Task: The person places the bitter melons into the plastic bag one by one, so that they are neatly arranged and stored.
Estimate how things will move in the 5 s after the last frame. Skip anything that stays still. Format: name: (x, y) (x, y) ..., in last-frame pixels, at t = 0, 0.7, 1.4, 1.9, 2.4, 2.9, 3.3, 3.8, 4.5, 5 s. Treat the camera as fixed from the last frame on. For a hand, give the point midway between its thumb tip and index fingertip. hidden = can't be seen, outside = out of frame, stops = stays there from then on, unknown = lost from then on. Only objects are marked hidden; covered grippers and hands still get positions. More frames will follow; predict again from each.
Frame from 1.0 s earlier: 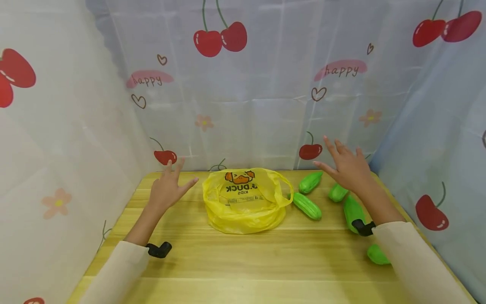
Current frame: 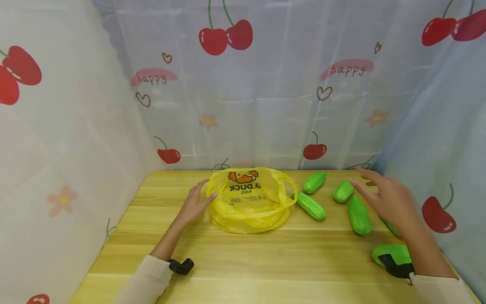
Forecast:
right hand: (357, 178) (389, 193) (425, 207) (426, 224) (425, 240) (412, 249) (403, 249) (397, 250) (399, 249) (400, 244)

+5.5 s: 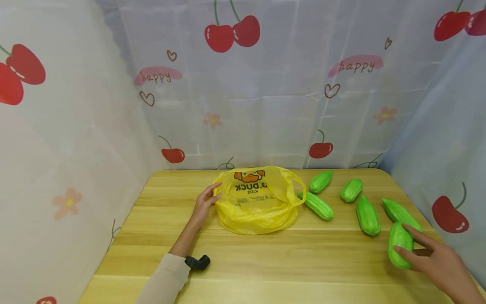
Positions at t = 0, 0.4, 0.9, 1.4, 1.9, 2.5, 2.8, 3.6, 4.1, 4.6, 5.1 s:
green bitter melon: (400, 245) (395, 241) (381, 230) (366, 218) (351, 211) (335, 205) (326, 203) (300, 202) (285, 202) (271, 201) (259, 200)
right hand: (401, 234) (395, 229) (381, 220) (365, 210) (351, 204) (335, 197) (327, 196) (300, 196) (284, 196) (271, 195) (259, 194)

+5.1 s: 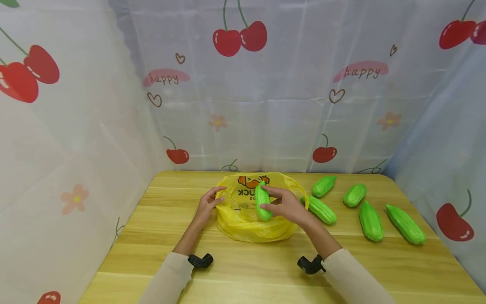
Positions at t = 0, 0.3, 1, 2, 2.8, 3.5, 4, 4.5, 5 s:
green bitter melon: (263, 202) (257, 201) (249, 201) (239, 199) stops
right hand: (262, 196) (257, 195) (249, 194) (239, 193) (237, 196) (241, 193) (253, 188) (264, 194) (281, 194)

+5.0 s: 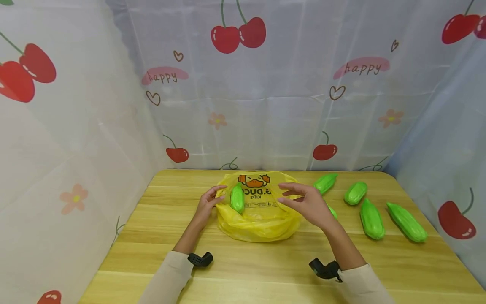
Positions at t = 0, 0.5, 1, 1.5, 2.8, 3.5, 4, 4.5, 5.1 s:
right hand: (280, 193) (297, 187) (308, 186) (320, 184) (331, 189) (328, 195) (326, 198) (321, 201) (320, 203)

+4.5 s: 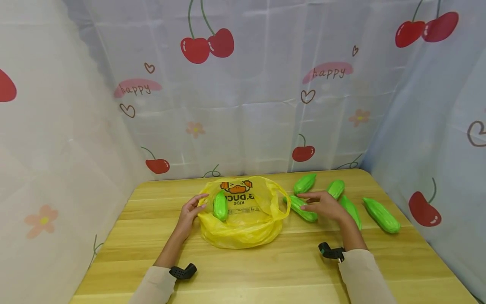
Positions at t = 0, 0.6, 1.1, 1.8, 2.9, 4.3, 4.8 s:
green bitter melon: (303, 209) (303, 208) (304, 207) (305, 201) (300, 192) (282, 193) (272, 194)
right hand: (301, 201) (300, 203) (301, 202) (306, 195) (303, 186) (284, 188) (275, 190)

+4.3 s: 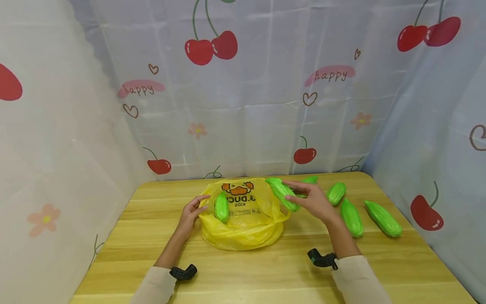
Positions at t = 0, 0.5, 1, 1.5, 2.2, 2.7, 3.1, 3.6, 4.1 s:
green bitter melon: (283, 194) (274, 196) (266, 201) (256, 204) (249, 204) (244, 204) (242, 204) (240, 199) (238, 199)
right hand: (286, 190) (277, 192) (268, 197) (257, 200) (250, 199) (243, 199) (242, 198) (240, 194) (238, 193)

